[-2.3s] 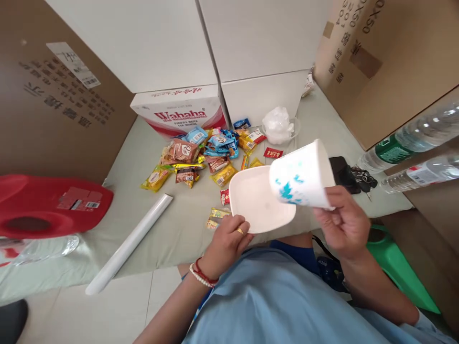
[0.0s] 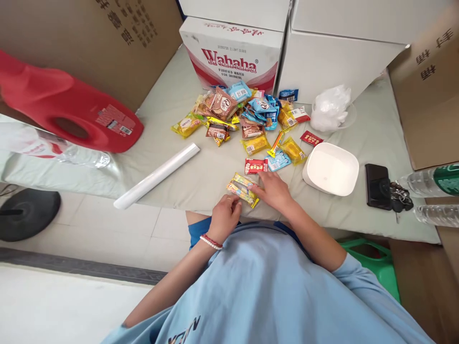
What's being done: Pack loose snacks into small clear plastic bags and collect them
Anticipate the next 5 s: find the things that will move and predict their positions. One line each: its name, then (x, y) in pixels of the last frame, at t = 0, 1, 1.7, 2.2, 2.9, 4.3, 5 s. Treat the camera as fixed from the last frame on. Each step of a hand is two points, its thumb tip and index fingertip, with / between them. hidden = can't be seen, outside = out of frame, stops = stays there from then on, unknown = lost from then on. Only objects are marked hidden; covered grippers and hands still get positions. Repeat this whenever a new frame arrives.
pair of yellow multicolored candy packets: (244, 189) hidden (329, 165) stops
thin clear plastic bag: hidden hidden (344, 103) (353, 101) (254, 200) (252, 210) (248, 221)
left hand: (239, 203)/(241, 200) (238, 200)/(240, 197) (234, 202)/(239, 201) (233, 203)/(238, 202) (244, 205)/(240, 208) (231, 219)/(230, 221) (242, 222)/(245, 221)

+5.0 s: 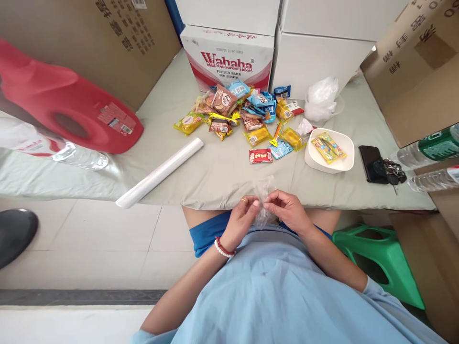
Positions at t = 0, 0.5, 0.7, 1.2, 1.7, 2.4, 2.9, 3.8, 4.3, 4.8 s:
thin clear plastic bag: (263, 199) (269, 195) (272, 192) (266, 200) (252, 169) (253, 180) (244, 182) (257, 179) (252, 178) (257, 180)
left hand: (257, 201)/(258, 204) (229, 194)/(226, 197) (227, 195)/(223, 197) (237, 191)/(230, 189) (238, 163)/(228, 157) (228, 194)/(209, 174) (199, 181)/(196, 183) (225, 185)/(223, 192) (231, 189)/(234, 177) (239, 201)/(233, 175)
right hand: (263, 205)/(267, 204) (300, 188)/(301, 190) (308, 183)/(309, 184) (263, 186)/(253, 182) (277, 163)/(264, 162) (284, 172)/(289, 164) (281, 172)/(284, 166) (288, 171)/(287, 165) (272, 191)/(266, 192) (291, 157)/(301, 165)

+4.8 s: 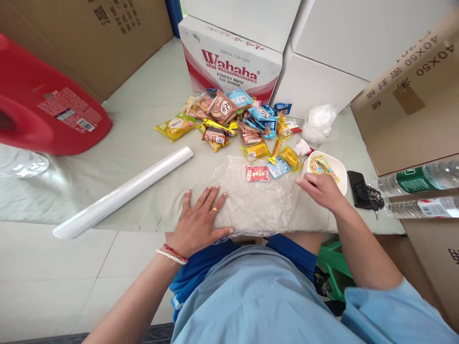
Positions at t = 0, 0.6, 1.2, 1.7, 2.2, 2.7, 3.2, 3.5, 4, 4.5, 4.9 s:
thin clear plastic bag: (255, 198) (255, 198) (255, 198) (243, 202) (257, 202) (241, 212) stops
yellow wrapped cake with barcode: (255, 150) (285, 139) (261, 198) (254, 202) (256, 205) (256, 205) (249, 207) (249, 206) (241, 200) (237, 206) (244, 210)
yellow wrapped cake: (290, 158) (290, 158) (290, 158) (290, 158) (288, 153) (254, 188) (248, 197) (248, 199) (240, 193) (235, 200) (244, 204)
left hand: (232, 226)/(228, 194) (231, 232)/(228, 196) (230, 236)/(227, 195) (223, 218)/(224, 195) (239, 230)/(256, 218) (226, 236)/(232, 212) (209, 228)/(212, 205) (210, 229)/(212, 204) (210, 231)/(210, 204) (182, 241)/(201, 214) (202, 236)/(210, 231)
right hand: (295, 182)/(303, 191) (288, 150)/(283, 133) (270, 202)/(260, 191) (264, 211)/(257, 191) (289, 159)/(295, 153) (261, 198)/(253, 180) (255, 207)/(248, 188) (258, 212)/(247, 191) (255, 205)/(243, 183) (242, 214)/(233, 193) (251, 233)/(244, 196)

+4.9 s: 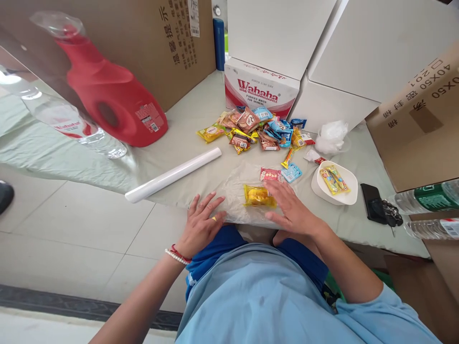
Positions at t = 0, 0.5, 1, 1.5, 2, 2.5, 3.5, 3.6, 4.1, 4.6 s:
thin clear plastic bag: (250, 197) (254, 193) (250, 188) (261, 192) (267, 193) (265, 191) (254, 193) (254, 192) (248, 192) (248, 192)
yellow wrapped cake with barcode: (258, 199) (258, 196) (259, 195) (264, 196) (267, 195) (267, 197) (256, 192) (258, 192) (253, 193) (253, 191)
yellow wrapped cake: (258, 194) (258, 191) (259, 190) (265, 192) (267, 191) (268, 192) (256, 187) (258, 188) (254, 187) (255, 186)
left hand: (221, 219)/(227, 216) (221, 200)/(222, 202) (214, 182)/(210, 176) (258, 190)/(263, 187) (259, 193)/(264, 191) (258, 196)/(264, 194) (250, 184)/(252, 191) (253, 182)/(249, 190) (229, 185)/(224, 202) (246, 180)/(240, 178)
right hand: (262, 218)/(259, 187) (273, 202)/(269, 204) (266, 189)/(267, 194) (274, 195)/(277, 194) (273, 170)/(275, 169) (268, 168)/(268, 172) (256, 200)/(249, 195) (256, 201)/(248, 196) (260, 199)/(249, 190) (260, 199)/(249, 192)

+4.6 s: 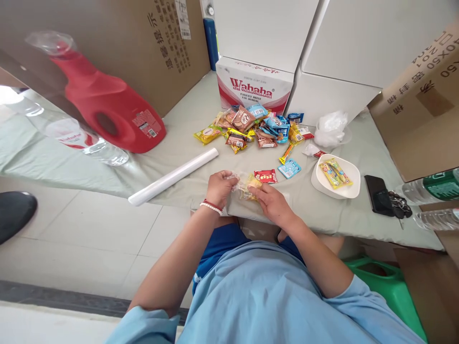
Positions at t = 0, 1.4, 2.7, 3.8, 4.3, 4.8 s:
thin clear plastic bag: (245, 190) (271, 196) (254, 187) (338, 171) (328, 175) (328, 174)
yellow wrapped cake with barcode: (251, 189) (266, 195) (253, 189) (337, 173) (327, 177) (327, 176)
yellow wrapped cake: (252, 183) (266, 190) (254, 184) (336, 168) (328, 172) (326, 172)
left hand: (243, 178)/(238, 176) (259, 197)/(264, 186) (256, 188)/(247, 183) (255, 206)/(254, 186) (253, 211)/(259, 192) (253, 209)/(261, 202)
right hand: (257, 196)/(246, 190) (286, 195)/(284, 198) (264, 187)/(260, 190) (347, 171)/(345, 167) (334, 179)/(337, 179) (330, 169)/(326, 165)

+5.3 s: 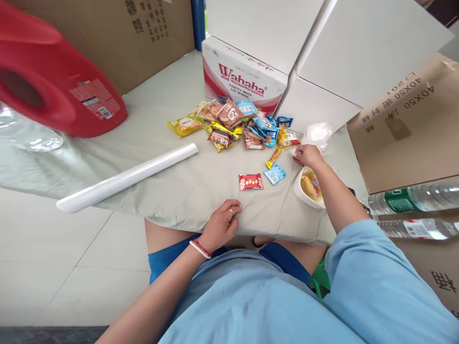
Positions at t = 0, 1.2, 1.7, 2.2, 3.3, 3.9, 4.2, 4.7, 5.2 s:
thin clear plastic bag: (296, 152) (249, 216) (263, 225) (273, 220) (276, 194) (264, 196) (265, 197) (274, 204) (273, 206)
left hand: (234, 217)/(243, 213) (238, 214)/(234, 217) (238, 209)/(233, 214) (255, 210)/(253, 213) (241, 211)/(245, 210) (264, 218)/(260, 223) (264, 227)/(264, 235) (262, 240)/(263, 246) (260, 240)/(258, 246)
right hand: (293, 156)/(294, 156) (264, 221)/(266, 215) (282, 214)/(281, 219) (287, 217)/(284, 220) (291, 206)/(291, 210) (267, 221)/(267, 211) (280, 214)/(271, 216) (281, 214)/(282, 215) (278, 216)/(280, 212)

